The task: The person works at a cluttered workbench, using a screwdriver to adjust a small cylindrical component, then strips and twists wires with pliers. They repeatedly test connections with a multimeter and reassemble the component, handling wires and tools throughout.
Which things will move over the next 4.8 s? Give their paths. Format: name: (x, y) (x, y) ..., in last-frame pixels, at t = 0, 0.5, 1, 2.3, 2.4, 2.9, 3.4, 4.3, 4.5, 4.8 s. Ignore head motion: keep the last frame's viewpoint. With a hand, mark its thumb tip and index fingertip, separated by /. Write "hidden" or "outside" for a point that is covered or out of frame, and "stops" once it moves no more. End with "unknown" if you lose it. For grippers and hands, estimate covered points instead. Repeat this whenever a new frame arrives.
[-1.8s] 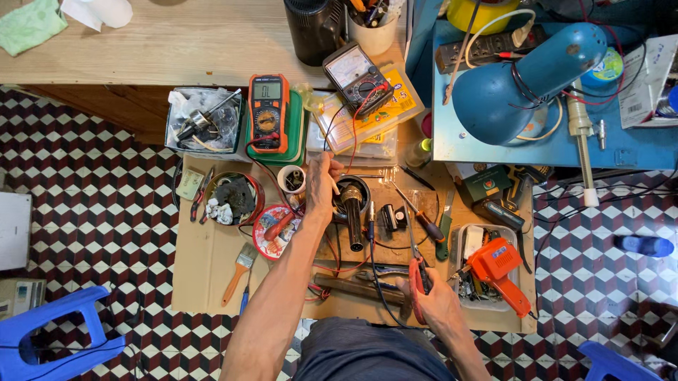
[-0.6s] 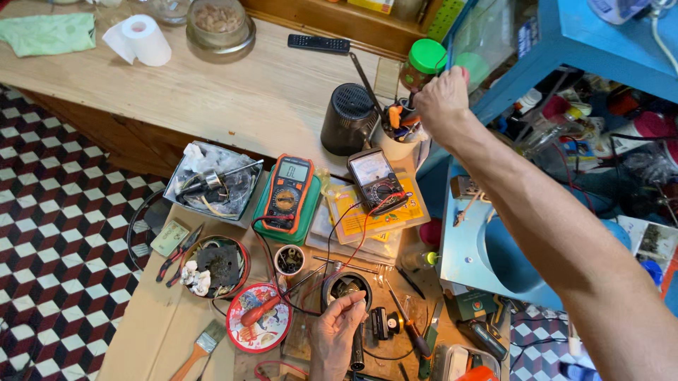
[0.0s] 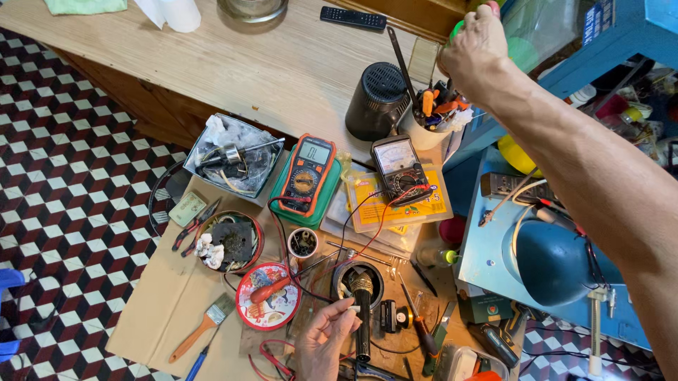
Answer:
red and black handled scissors: (442, 58) (410, 203) (394, 377) (401, 342) (401, 342) (401, 342) (401, 342) (398, 350) (400, 352) outside
black cable with silver and blue XLR plug: (380, 314) (380, 314) (380, 314) (341, 291) (341, 290) (346, 287) (362, 305) stops
small whitish strip of tape: hidden hidden (395, 379) (394, 357) (399, 358) (407, 360) (395, 362) (373, 365) (397, 380) (445, 362)
left hand: (349, 315)/(350, 302) (345, 305)/(346, 300) (389, 370)/(394, 368) (343, 341)/(336, 343) (342, 340)/(336, 345) (342, 334)/(338, 337) (388, 358)/(389, 350) (370, 365)/(372, 357) outside/(396, 371) (438, 372)/(439, 355)
right hand: (463, 79)/(466, 65) (434, 248)/(458, 236) outside (396, 367)/(396, 354) (399, 367)/(399, 354) (408, 371)/(408, 354) outside/(458, 366) outside outside outside

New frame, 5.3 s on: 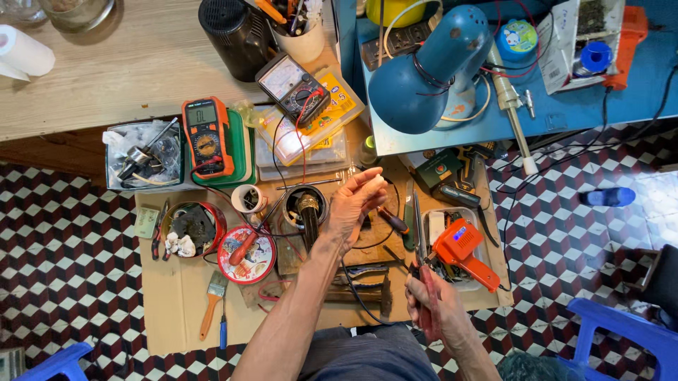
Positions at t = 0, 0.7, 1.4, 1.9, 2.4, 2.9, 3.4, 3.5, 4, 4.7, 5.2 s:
red and black handled scissors: (422, 269) (402, 222) (402, 207) (401, 205) (402, 202) (403, 200) (398, 205) (396, 222) (371, 247) (368, 223) (368, 223)
black cable with silver and blue XLR plug: (360, 302) (360, 302) (360, 302) (360, 302) (360, 302) (360, 302) (360, 302) (360, 302) (360, 302) (335, 219) (335, 227)
small whitish strip of tape: (380, 177) (382, 161) (386, 160) (390, 166) (394, 166) (395, 167) (389, 173) (385, 187) (328, 263) hidden hidden
left hand: (376, 180)/(379, 170) (370, 163)/(377, 153) (378, 167)/(384, 158) (380, 169)/(391, 167) (385, 171)/(394, 169) (386, 173)/(395, 170) (383, 181)/(390, 178) (378, 192)/(387, 191) (323, 261)/(330, 260) (335, 245)/(338, 242) (341, 241)/(341, 238)
right hand: (412, 276)/(408, 282) (407, 231)/(393, 252) (409, 223)/(393, 242) (414, 220)/(391, 246) (414, 228)/(395, 246) (412, 230)/(394, 248) (405, 237)/(391, 256) (407, 251)/(395, 270) (377, 276)/(397, 270) (347, 256)/(349, 252) (351, 257)/(353, 253)

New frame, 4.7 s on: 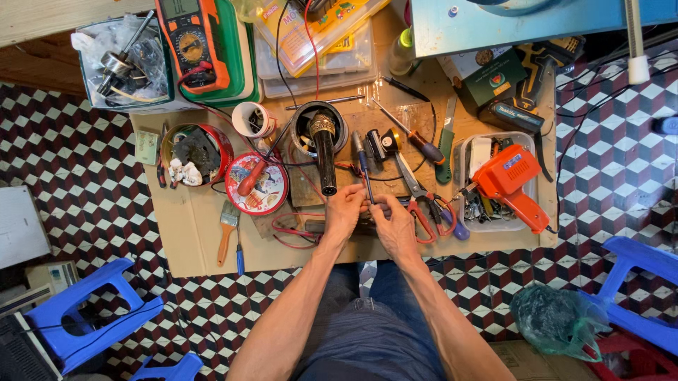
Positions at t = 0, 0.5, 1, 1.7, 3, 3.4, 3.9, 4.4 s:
black cable with silver and blue XLR plug: (362, 161) (364, 167) (365, 164) (368, 167) (387, 169) (400, 176) stops
small whitish strip of tape: hidden hidden (372, 192) (378, 190) (398, 187) hidden hidden hidden
left hand: (360, 191)/(363, 187) (367, 189)/(368, 183) (367, 193)/(370, 188) (371, 190)/(378, 192) (374, 166)/(383, 168) (388, 169)/(395, 173) stops
right hand: (373, 207)/(376, 202) (378, 209)/(381, 205) (375, 210)/(377, 207) (381, 198)/(382, 193) (402, 194)/(402, 191) (406, 193)/(408, 189) (405, 193)/(404, 192) (406, 189)/(409, 188)

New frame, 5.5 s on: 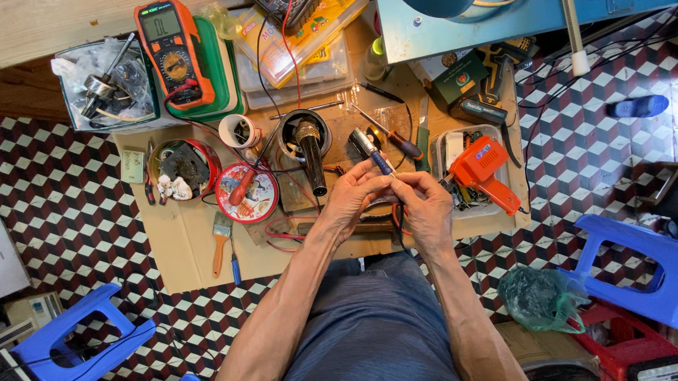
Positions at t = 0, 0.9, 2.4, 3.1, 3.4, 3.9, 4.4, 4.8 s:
right hand: (397, 183)/(394, 178) (399, 179)/(393, 175) (394, 180)/(390, 187) (396, 181)/(391, 187) (393, 184)/(392, 191) stops

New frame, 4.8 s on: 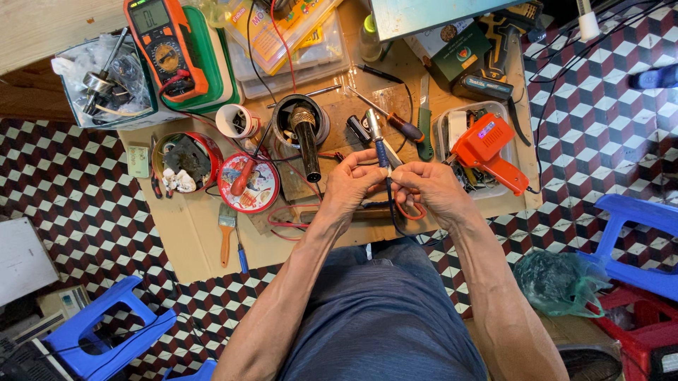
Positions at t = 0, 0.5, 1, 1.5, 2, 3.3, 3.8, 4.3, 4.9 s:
red and black handled scissors: (400, 171) (400, 171) (400, 171) (400, 171) (405, 175) (409, 207) stops
black cable with silver and blue XLR plug: (381, 152) (378, 152) (371, 152) (370, 154) (366, 149) (363, 144) stops
small whitish strip of tape: (389, 173) (387, 173) (384, 174) (386, 173) (383, 164) (381, 159) stops
left hand: (383, 171)/(378, 153) (381, 168)/(379, 157) (381, 170)/(375, 158) (383, 169)/(372, 157) (382, 163)/(369, 152) (380, 157)/(366, 147) stops
right hand: (397, 174)/(396, 181) (396, 175)/(395, 180) (396, 172)/(392, 179) (398, 170)/(391, 175) (409, 203)/(433, 185) (390, 216)/(406, 218) (391, 224)/(406, 230) (388, 223)/(410, 227) (397, 223)/(401, 235)

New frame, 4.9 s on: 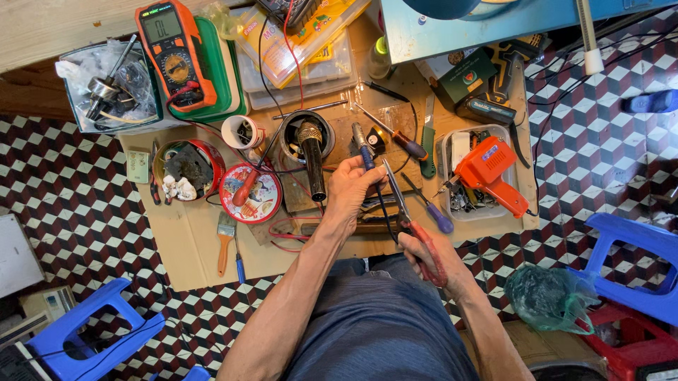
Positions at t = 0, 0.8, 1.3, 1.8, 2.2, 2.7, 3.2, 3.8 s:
red and black handled scissors: (407, 220) (407, 223) (407, 223) (406, 223) (406, 224) (406, 226) (407, 217) (390, 199)
right hand: (399, 236)/(403, 247) (399, 238)/(404, 251) (395, 241)/(405, 251) (393, 243)/(413, 253) (393, 245)/(414, 252) (394, 246)/(416, 255) (394, 230)/(410, 239) (389, 181)/(387, 176)

